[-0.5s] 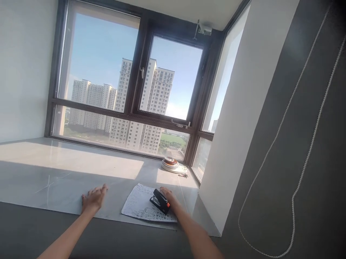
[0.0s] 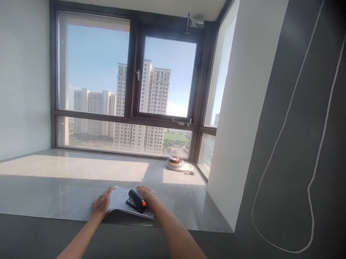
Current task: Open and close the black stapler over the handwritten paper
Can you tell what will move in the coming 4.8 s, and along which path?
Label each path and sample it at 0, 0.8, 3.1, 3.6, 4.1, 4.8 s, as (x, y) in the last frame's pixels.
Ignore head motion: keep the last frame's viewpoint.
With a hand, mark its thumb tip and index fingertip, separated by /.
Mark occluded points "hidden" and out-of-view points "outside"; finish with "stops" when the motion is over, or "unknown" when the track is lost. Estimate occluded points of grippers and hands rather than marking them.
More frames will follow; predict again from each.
black stapler with orange button: (136, 201) (176, 203) (171, 197) (177, 192) (178, 195) (184, 198)
handwritten paper: (128, 203) (169, 205) stops
left hand: (109, 187)/(116, 188) (117, 191)/(116, 192) (168, 188)/(173, 191) (160, 193)/(163, 188) (175, 195)/(173, 201) (183, 204)/(181, 210)
right hand: (141, 195)/(135, 192) (180, 195)/(174, 193) (178, 202)/(171, 197) (181, 196)/(181, 193) (180, 198)/(182, 196) (186, 202)/(182, 197)

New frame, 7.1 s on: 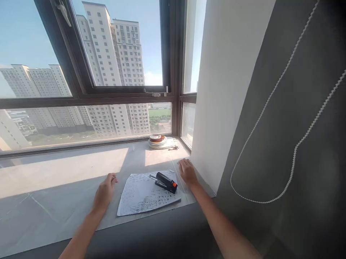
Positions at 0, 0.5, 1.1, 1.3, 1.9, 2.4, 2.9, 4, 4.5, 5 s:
black stapler with orange button: (166, 183) (166, 182) (168, 182) (167, 181) (166, 180) (167, 181) (168, 184) (173, 186) (115, 198) (115, 198)
left hand: (117, 180)/(117, 180) (148, 180)/(151, 178) (151, 182)/(154, 181) (150, 183)/(153, 182) (150, 183)/(153, 182) (149, 183)/(149, 178) (156, 187)/(155, 172) (102, 196)/(101, 190) (89, 205)/(89, 197) (73, 208)/(77, 202)
right hand: (181, 165)/(178, 165) (169, 187)/(164, 176) (170, 184)/(164, 176) (170, 183)/(163, 176) (170, 183)/(164, 176) (170, 183)/(163, 176) (167, 185)/(163, 177) (173, 184)/(170, 176) (178, 167)/(177, 164) (145, 175)/(141, 172)

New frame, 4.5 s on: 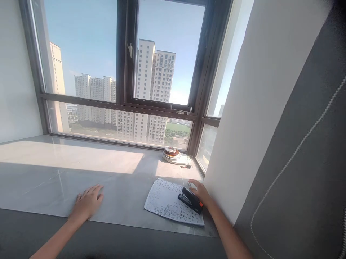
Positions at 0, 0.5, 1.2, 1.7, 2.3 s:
left hand: (103, 193)/(104, 186) (92, 191)/(96, 186) (92, 188)/(95, 188) (95, 193)/(98, 196) (95, 190)/(96, 196)
right hand: (189, 185)/(187, 182) (154, 183)/(151, 179) (143, 182)/(138, 176) (164, 186)/(163, 185) (177, 182)/(177, 183)

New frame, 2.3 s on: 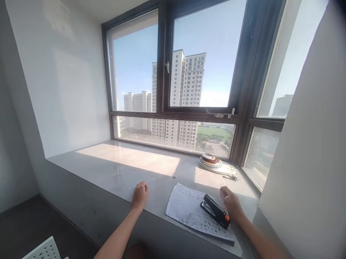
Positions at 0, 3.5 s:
left hand: (146, 185)/(147, 190) outside
right hand: (221, 193)/(221, 194) (240, 210)/(236, 211)

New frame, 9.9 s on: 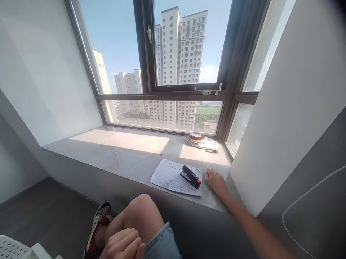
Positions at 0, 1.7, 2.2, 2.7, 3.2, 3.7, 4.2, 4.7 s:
right hand: (208, 174)/(208, 176) (210, 175)/(208, 178) (210, 175)/(208, 176) (209, 175)/(208, 176) (208, 171)/(207, 173) (194, 183)/(194, 176) (197, 171)/(196, 176) unknown

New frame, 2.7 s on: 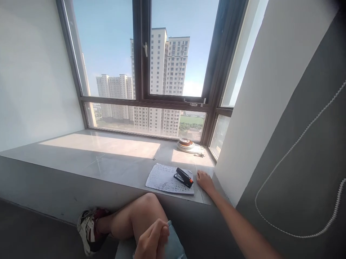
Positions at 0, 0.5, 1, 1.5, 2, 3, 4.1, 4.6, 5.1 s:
left hand: (166, 213)/(170, 214) (167, 177)/(166, 170) (171, 178)/(168, 172) (175, 177)/(179, 171) (169, 170)/(172, 167) (171, 166)/(175, 167) (172, 171)/(177, 167) (180, 177)/(185, 175) (180, 177)/(186, 176)
right hand: (199, 176)/(198, 177) (198, 172)/(197, 174) (187, 183)/(187, 177) (190, 172)/(188, 177) unknown

